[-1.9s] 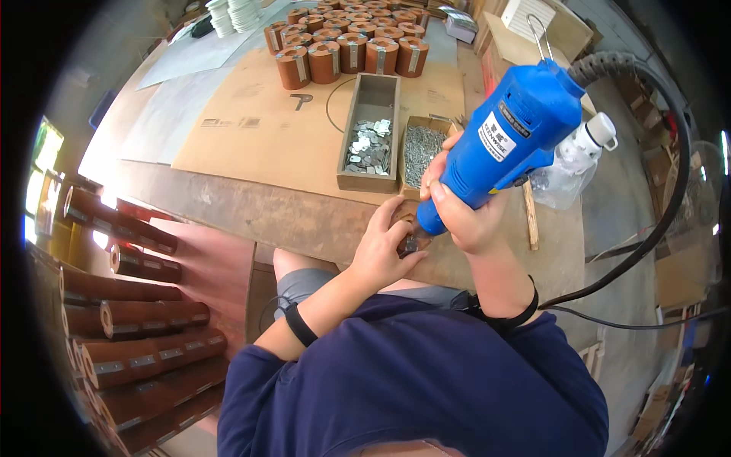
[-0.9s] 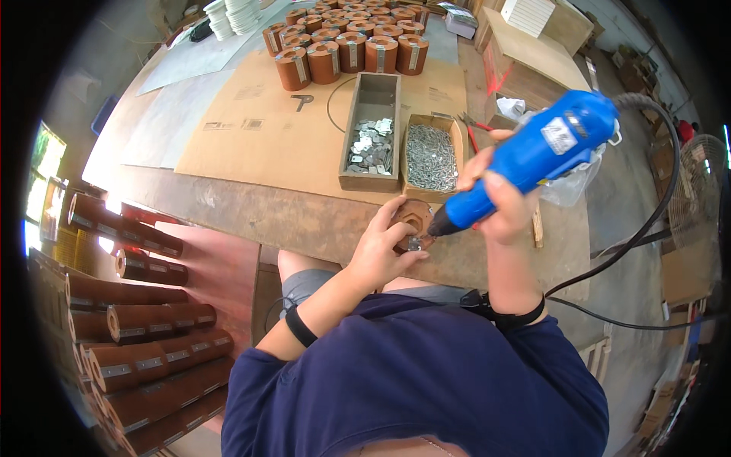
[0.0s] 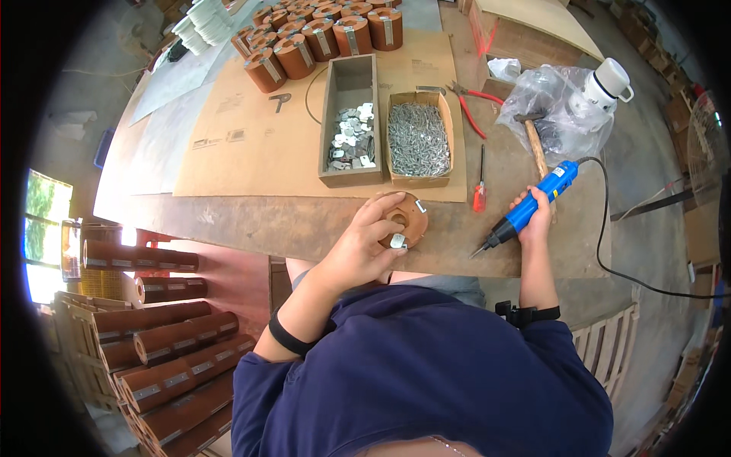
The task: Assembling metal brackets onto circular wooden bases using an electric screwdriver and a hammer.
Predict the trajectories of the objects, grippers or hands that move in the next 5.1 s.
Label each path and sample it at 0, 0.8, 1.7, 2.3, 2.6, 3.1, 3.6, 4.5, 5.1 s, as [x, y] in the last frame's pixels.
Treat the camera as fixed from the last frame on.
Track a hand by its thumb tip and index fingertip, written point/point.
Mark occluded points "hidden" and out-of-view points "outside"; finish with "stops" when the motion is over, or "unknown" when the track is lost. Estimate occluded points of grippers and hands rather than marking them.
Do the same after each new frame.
brown cylindrical wooden base: [401, 221] [388, 213] [408, 209] stops
small metal bracket: [397, 241] [371, 215] [392, 200] stops
left hand: [398, 251]/[402, 231] [392, 252]/[388, 224] [359, 155]/[356, 146] [400, 215]/[402, 207] [409, 232]/[414, 225] [409, 235]/[409, 226] [410, 248]/[409, 227] [423, 199]/[412, 163] [421, 161]/[421, 157]

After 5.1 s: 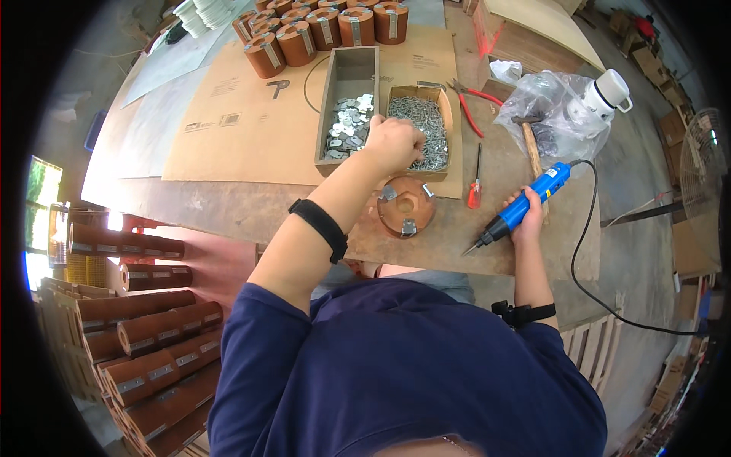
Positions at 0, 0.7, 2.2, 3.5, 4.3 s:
blue electric screwdriver: [527, 203] [589, 187] [528, 142] [501, 113] [541, 188]
left hand: [416, 156]/[417, 152] [424, 224]/[425, 217] [405, 245]/[413, 215] [418, 238]/[408, 212] [417, 237]/[411, 210]
right hand: [527, 188]/[523, 190] [621, 187]/[607, 120] [445, 172]/[472, 109] [418, 164]/[442, 108] [541, 172]/[539, 170]

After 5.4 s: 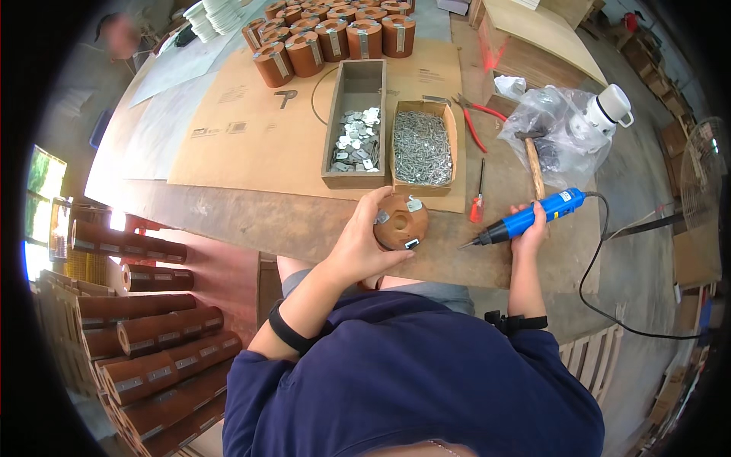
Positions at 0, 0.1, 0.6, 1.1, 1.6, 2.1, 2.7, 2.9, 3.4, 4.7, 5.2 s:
small metal bracket: hidden hidden hidden hidden [394, 174] [410, 240] stops
left hand: [406, 254]/[391, 189] [408, 253]/[391, 187] [355, 148]/[353, 132] [360, 157]/[357, 149] [388, 175]/[397, 165] [399, 239]/[412, 232] [410, 246]/[407, 230] [411, 247]/[407, 226] [409, 248]/[408, 228] [426, 171]/[423, 158] [413, 166]/[419, 164]

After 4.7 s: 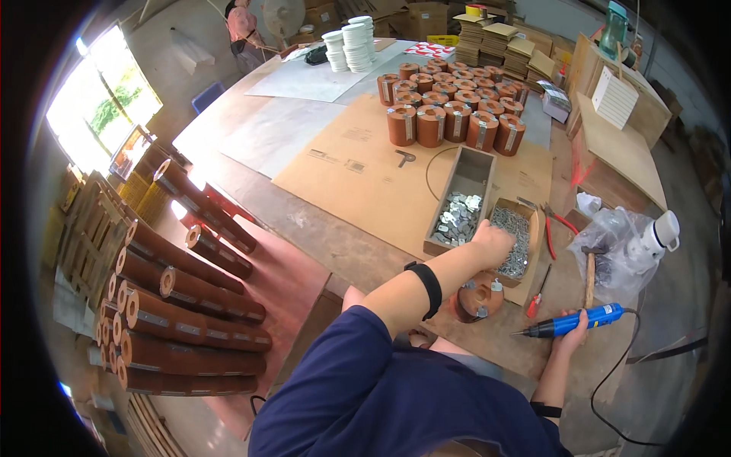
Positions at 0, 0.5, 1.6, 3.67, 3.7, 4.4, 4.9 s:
blue electric screwdriver: [573, 322] [571, 321] [614, 301] [581, 243] [581, 238] [566, 226] [569, 235]
left hand: [502, 262]/[503, 250] [493, 254]/[498, 254] [479, 280]/[485, 279] [479, 320]/[486, 295] [480, 320]/[485, 293] [483, 320]/[479, 300] [482, 320]/[478, 301]
right hand: [585, 312]/[580, 310] [582, 310]/[576, 309] [628, 307]/[639, 254] [524, 259]/[547, 226] [523, 256]/[545, 224] [509, 252]/[526, 223] [510, 260]/[530, 228]

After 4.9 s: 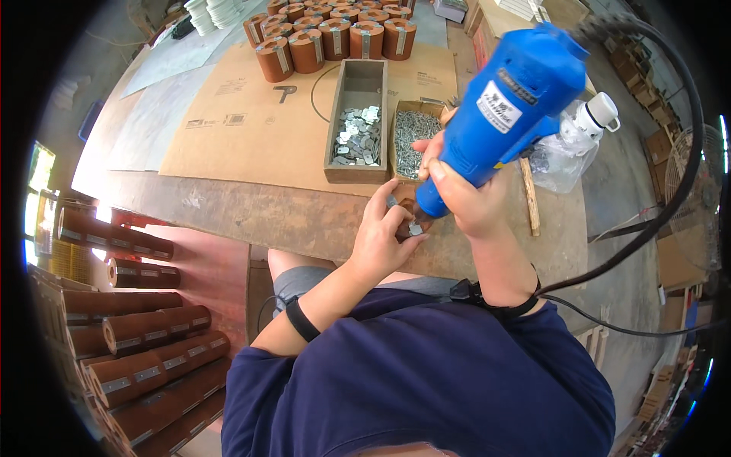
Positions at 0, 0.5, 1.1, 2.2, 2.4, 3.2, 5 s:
blue electric screwdriver: [500, 117] [551, 189] [540, 168] [523, 142] [532, 152] [536, 207] [536, 199]
left hand: [421, 239]/[408, 219] [420, 241]/[409, 216] [419, 238]/[408, 217] [418, 239]/[408, 218] [418, 238]/[408, 216] [401, 243]/[385, 195] [418, 239]/[411, 216]
right hand: [432, 162]/[447, 118] [557, 174]/[554, 164] [492, 170]/[515, 130] [443, 175]/[463, 124] [483, 164]/[501, 122] [533, 191]/[533, 191] [532, 183]/[531, 180]

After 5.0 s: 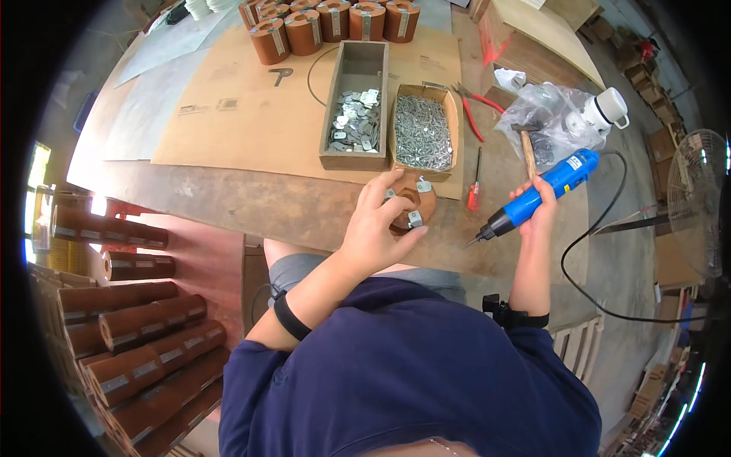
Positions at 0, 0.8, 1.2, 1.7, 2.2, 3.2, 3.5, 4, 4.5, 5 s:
blue electric screwdriver: [540, 193] [542, 157] [530, 136] [561, 169] [526, 199] [519, 202] [520, 204] [520, 206] [518, 202] [519, 198]
brown cylindrical wooden base: [410, 202] [410, 201] [410, 201] [413, 203] [413, 200] [278, 66] [284, 57] [285, 57] [283, 53] [286, 50]
left hand: [417, 231]/[411, 207] [417, 226]/[413, 206] [417, 228]/[411, 210] [416, 231]/[413, 211] [423, 225]/[412, 197] [286, 85]/[272, 64] [290, 73]/[275, 51] [308, 67]/[275, 71] [306, 68]/[269, 68] [283, 61]/[254, 61]
right hand: [537, 177]/[536, 172] [487, 158]/[514, 112] [457, 158]/[484, 106] [556, 154]/[559, 136] [531, 180]/[527, 185] [524, 188]/[518, 193] [523, 191]/[518, 195] [524, 192]/[519, 197] [521, 189]/[516, 194] [518, 185]/[514, 190]

